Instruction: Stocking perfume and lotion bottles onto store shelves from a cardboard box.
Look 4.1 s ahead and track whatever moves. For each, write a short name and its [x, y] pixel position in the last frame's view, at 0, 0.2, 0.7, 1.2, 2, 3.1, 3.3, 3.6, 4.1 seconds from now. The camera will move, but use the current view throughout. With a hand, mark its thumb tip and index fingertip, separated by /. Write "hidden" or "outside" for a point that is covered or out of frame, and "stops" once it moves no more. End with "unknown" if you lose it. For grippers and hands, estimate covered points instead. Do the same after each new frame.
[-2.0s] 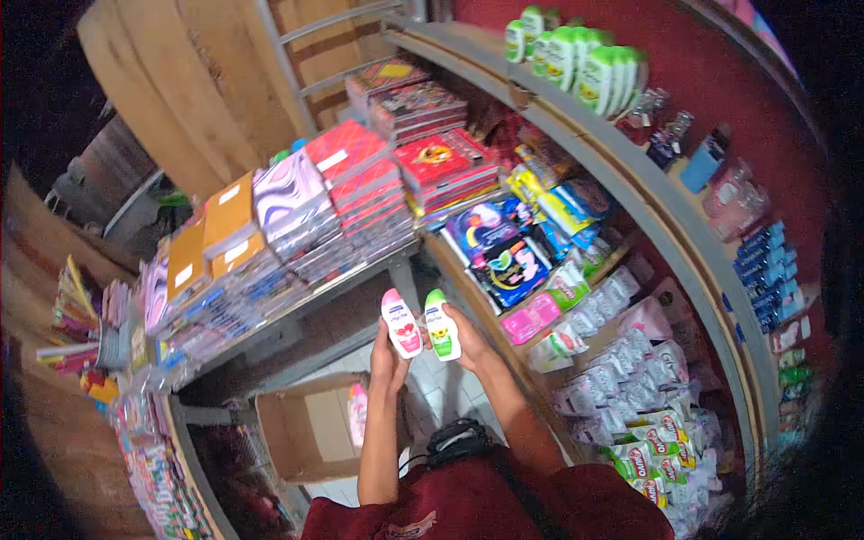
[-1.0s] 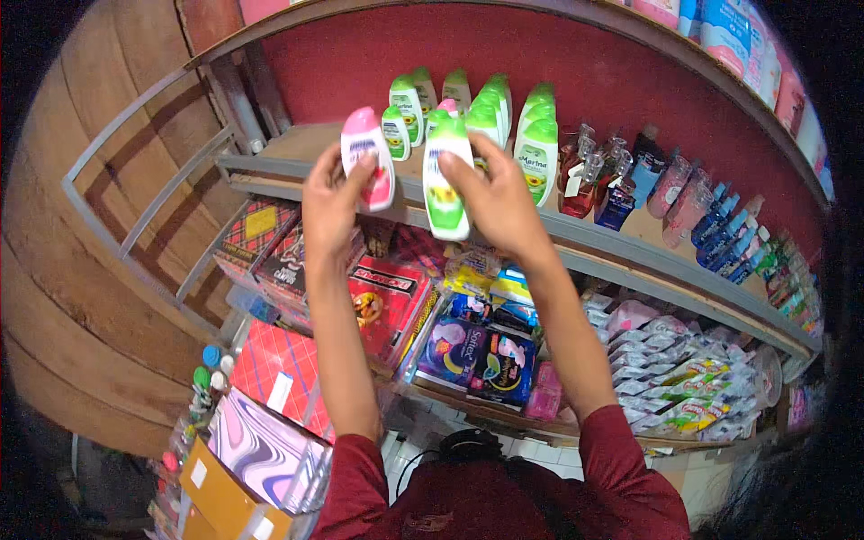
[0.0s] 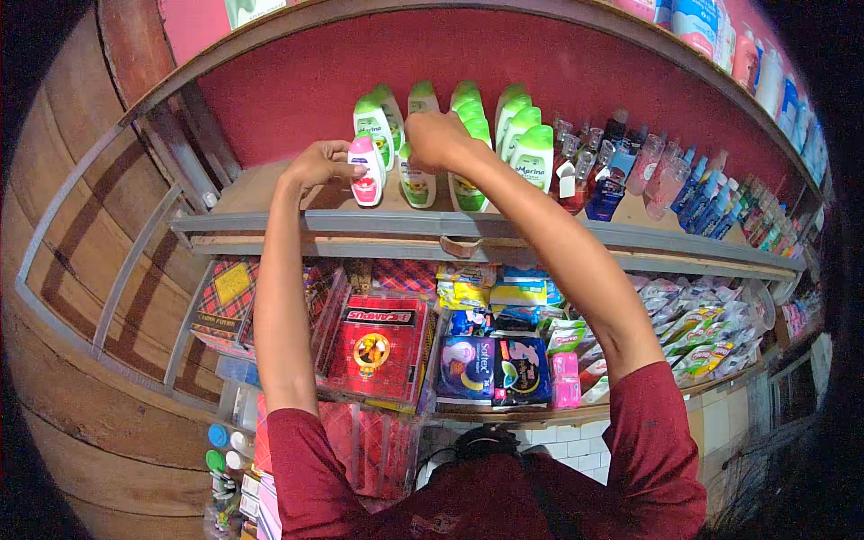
left hand: [363, 170]/[365, 157] [363, 175]/[367, 160] [363, 188]/[369, 171] [365, 187]/[369, 168] [364, 190]/[365, 165] [451, 442]/[433, 437] [477, 523]/[465, 522] outside [516, 536]/[510, 538]
right hand: [418, 159]/[423, 148] [419, 161]/[420, 149] [431, 170]/[423, 158] [426, 169]/[420, 159] [410, 132]/[412, 115] [474, 458]/[464, 460] [491, 520]/[486, 521] outside [512, 529]/[513, 522]

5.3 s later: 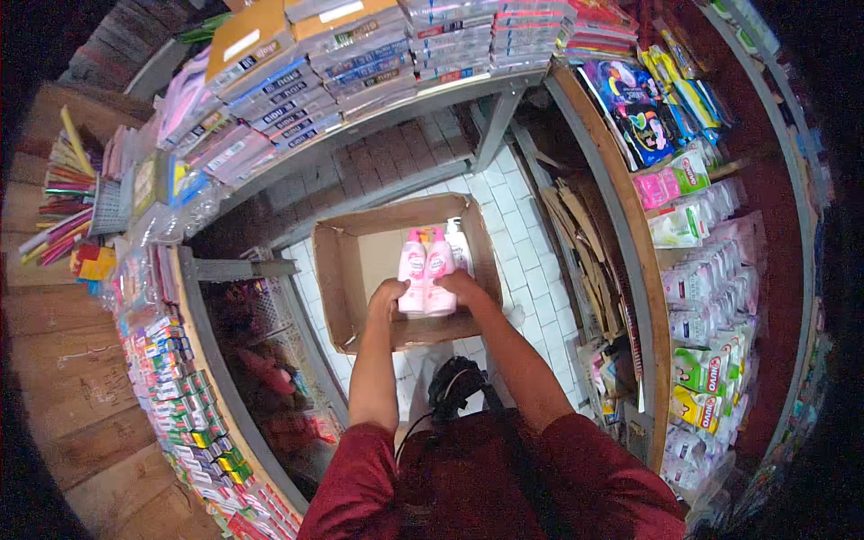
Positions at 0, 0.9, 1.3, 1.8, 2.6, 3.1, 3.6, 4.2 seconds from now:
pink pump lotion bottle: [412, 274] [573, 189] [659, 93] outside hidden hidden hidden hidden
pink pump lotion bottle: [440, 274] [630, 189] [707, 131] outside hidden hidden hidden hidden
left hand: [410, 279]/[409, 285] [564, 220]/[560, 197] [653, 114]/[648, 102] outside unknown
right hand: [433, 286]/[438, 278] [633, 214]/[624, 190] [712, 147]/[702, 126] outside unknown

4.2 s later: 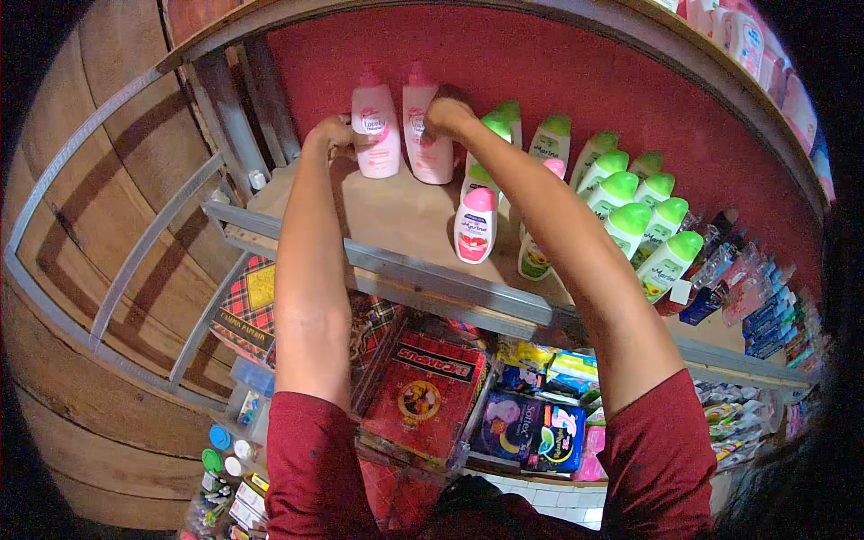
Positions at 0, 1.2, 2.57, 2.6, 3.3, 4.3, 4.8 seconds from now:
left hand: [382, 137]/[374, 131] [383, 115]/[368, 112] [401, 118]/[387, 125] [401, 118]/[386, 125] [427, 116]/[411, 108] [393, 95]/[372, 92] [393, 134]/[380, 129]
right hand: [427, 145]/[431, 127] [429, 95]/[437, 92] [418, 68]/[436, 62] [419, 69]/[436, 62] [435, 76]/[444, 68] [430, 87]/[438, 77] [431, 86]/[441, 70]

